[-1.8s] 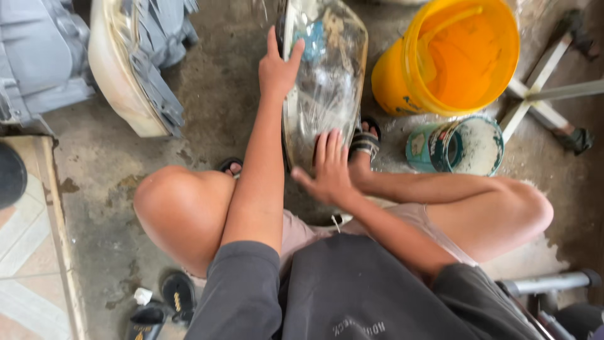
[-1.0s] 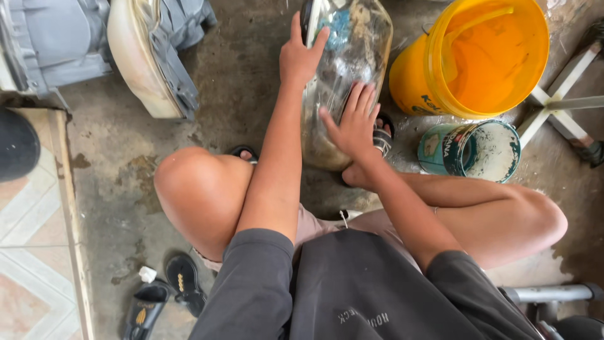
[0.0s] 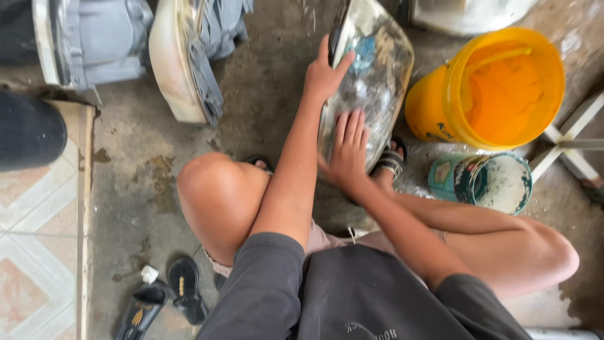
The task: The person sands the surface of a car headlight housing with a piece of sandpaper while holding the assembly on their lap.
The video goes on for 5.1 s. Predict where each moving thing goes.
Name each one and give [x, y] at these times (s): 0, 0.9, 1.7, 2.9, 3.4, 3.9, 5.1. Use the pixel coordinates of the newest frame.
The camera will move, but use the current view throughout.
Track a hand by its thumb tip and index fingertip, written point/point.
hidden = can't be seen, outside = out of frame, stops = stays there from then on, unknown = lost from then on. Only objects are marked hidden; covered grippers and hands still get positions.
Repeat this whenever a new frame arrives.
clear car headlight with blue patch: [366, 90] [361, 86] [368, 72] [357, 71] [352, 85] [357, 83] [358, 86]
reddish-brown sandpaper piece: hidden hidden hidden [348, 70] [348, 63] [348, 57] hidden
left hand: [351, 58]/[326, 36] [335, 38]/[332, 34] [338, 38]/[331, 31] [326, 38]/[321, 33] [324, 45]/[321, 41] [316, 41]/[322, 38] [301, 41]/[324, 42]
right hand: [312, 148]/[344, 114] [343, 125]/[354, 86] [369, 121]/[344, 77] [351, 102]/[330, 56] [366, 28]/[360, 14] [349, 102]/[330, 55] [338, 81]/[317, 40]

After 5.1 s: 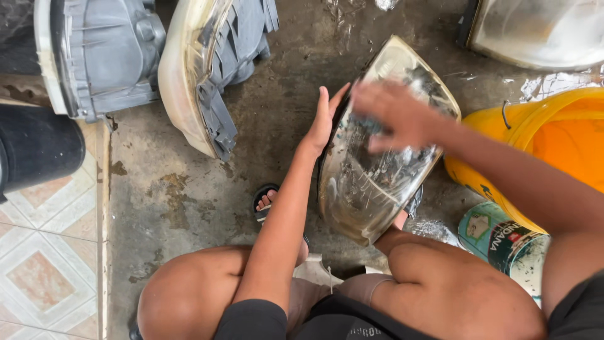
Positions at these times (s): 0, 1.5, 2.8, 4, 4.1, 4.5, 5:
reddish-brown sandpaper piece: hidden hidden [361, 135] [358, 157] [358, 158] [356, 124] [366, 138]
left hand: [323, 87]/[352, 81] [325, 89]/[347, 84] [302, 87]/[349, 84] [312, 87]/[348, 83] [305, 87]/[347, 85] [304, 86]/[347, 85] [317, 88]/[349, 87]
right hand: [359, 151]/[340, 94] [366, 117]/[359, 71] [339, 166]/[334, 100] [355, 138]/[363, 81] [347, 225]/[322, 171] [340, 163]/[329, 123] [355, 197]/[327, 146]

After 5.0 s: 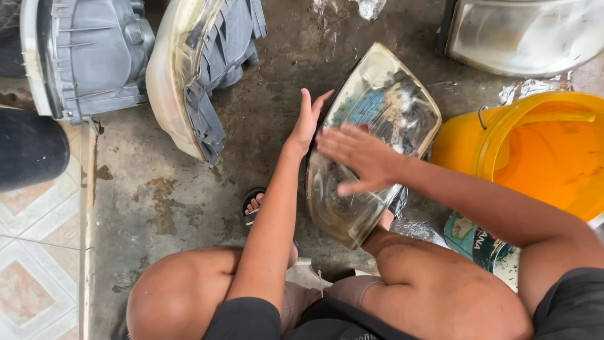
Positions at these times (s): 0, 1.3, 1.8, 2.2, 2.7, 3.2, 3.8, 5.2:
clear car headlight with blue patch: [371, 144] [368, 144] [370, 142] [369, 145] [372, 141] [368, 142] [360, 144] [358, 145]
reddish-brown sandpaper piece: [351, 136] hidden [352, 116] [356, 113] [360, 110] [362, 146] [361, 151] hidden
left hand: [304, 89]/[335, 90] [305, 89]/[334, 90] [304, 88]/[333, 87] [288, 93]/[331, 92] [292, 90]/[334, 89] [343, 104]/[332, 97] [328, 103]/[316, 106] [331, 102]/[318, 101]
right hand: [341, 193]/[314, 145] [346, 101]/[347, 92] [341, 150]/[327, 113] [333, 147]/[329, 93] [336, 150]/[334, 110] [339, 169]/[334, 117] [337, 201]/[326, 155] [358, 175]/[356, 123]

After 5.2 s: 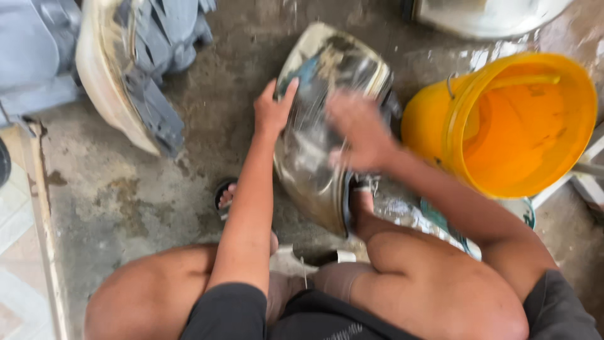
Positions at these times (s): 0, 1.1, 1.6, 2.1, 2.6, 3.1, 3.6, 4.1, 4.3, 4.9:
clear car headlight with blue patch: [330, 127] [331, 130] [333, 132] [330, 130] [332, 130] [337, 126] [341, 126] [341, 124] stops
reddish-brown sandpaper piece: hidden [368, 73] [364, 64] [359, 56] [373, 56] [375, 46] [357, 69] [345, 103] [337, 134] [345, 154]
left hand: [298, 82]/[286, 82] [299, 95]/[289, 81] [294, 97]/[291, 83] [309, 102]/[290, 86] [293, 109]/[263, 97] [307, 106]/[280, 97] [310, 105]/[281, 94] [300, 100]/[272, 93] [300, 100]/[278, 95] [304, 99]/[283, 90]
right hand: [328, 160]/[323, 105] [323, 178]/[303, 131] [322, 96]/[329, 94] [318, 80]/[339, 74] [343, 79]/[346, 49] [350, 52]/[361, 54] [317, 84]/[335, 86] [325, 149]/[335, 124] [317, 201]/[301, 145] [331, 223]/[315, 162]

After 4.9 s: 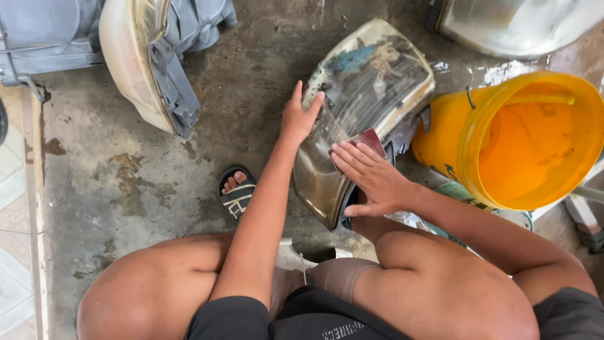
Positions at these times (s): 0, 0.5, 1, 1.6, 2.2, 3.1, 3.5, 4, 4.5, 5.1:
clear car headlight with blue patch: [357, 118] [359, 118] [359, 120] [360, 117] [359, 119] [356, 120] [359, 124] [364, 123] [384, 118] [392, 117]
reddish-brown sandpaper piece: [362, 149] hidden hidden [371, 95] [377, 64] [410, 84] [397, 92] [374, 94] [368, 118] [373, 112]
left hand: [324, 92]/[300, 81] [325, 92]/[302, 80] [331, 95]/[304, 82] [330, 93]/[305, 80] [293, 80]/[306, 79] [318, 89]/[299, 85] [312, 90]/[301, 87] [305, 86]/[313, 102] [316, 95]/[333, 100] [324, 110]/[338, 98]
right hand: [342, 218]/[331, 156] [355, 165]/[367, 106] [399, 100]/[401, 94] [348, 122]/[351, 97] [340, 92]/[354, 58] [375, 107]/[386, 69] [351, 120]/[368, 77] [346, 129]/[345, 88] [347, 191]/[331, 122] [351, 185]/[333, 126]

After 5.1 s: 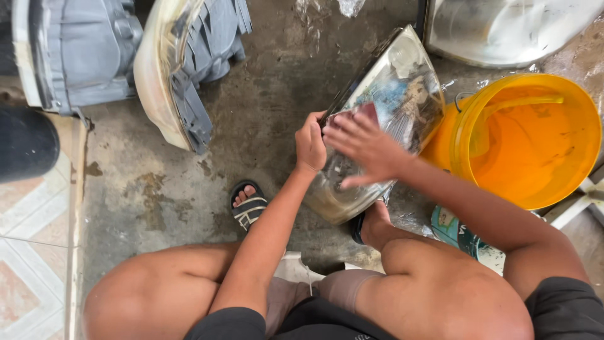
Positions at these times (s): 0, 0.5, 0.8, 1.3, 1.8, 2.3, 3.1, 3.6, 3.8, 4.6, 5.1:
reddish-brown sandpaper piece: [357, 121] [410, 67] [403, 73] [391, 82] [393, 85] [417, 56] [402, 76] [417, 65] [403, 94] [433, 93] [409, 139]
left hand: [314, 122]/[329, 114] [333, 129]/[330, 125] [335, 131]/[326, 126] [344, 138]/[327, 128] [342, 133]/[326, 124] [344, 136]/[329, 126] [343, 136]/[328, 131] [341, 135]/[324, 125] stops
right hand: [342, 188]/[323, 136] [402, 81]/[388, 69] [392, 62]/[405, 30] [363, 101]/[364, 64] [349, 92]/[371, 58] [374, 56]/[398, 25] [352, 92]/[380, 51] [373, 69]/[399, 38] [350, 114]/[378, 72] [395, 89]/[423, 63] [367, 163]/[400, 123]

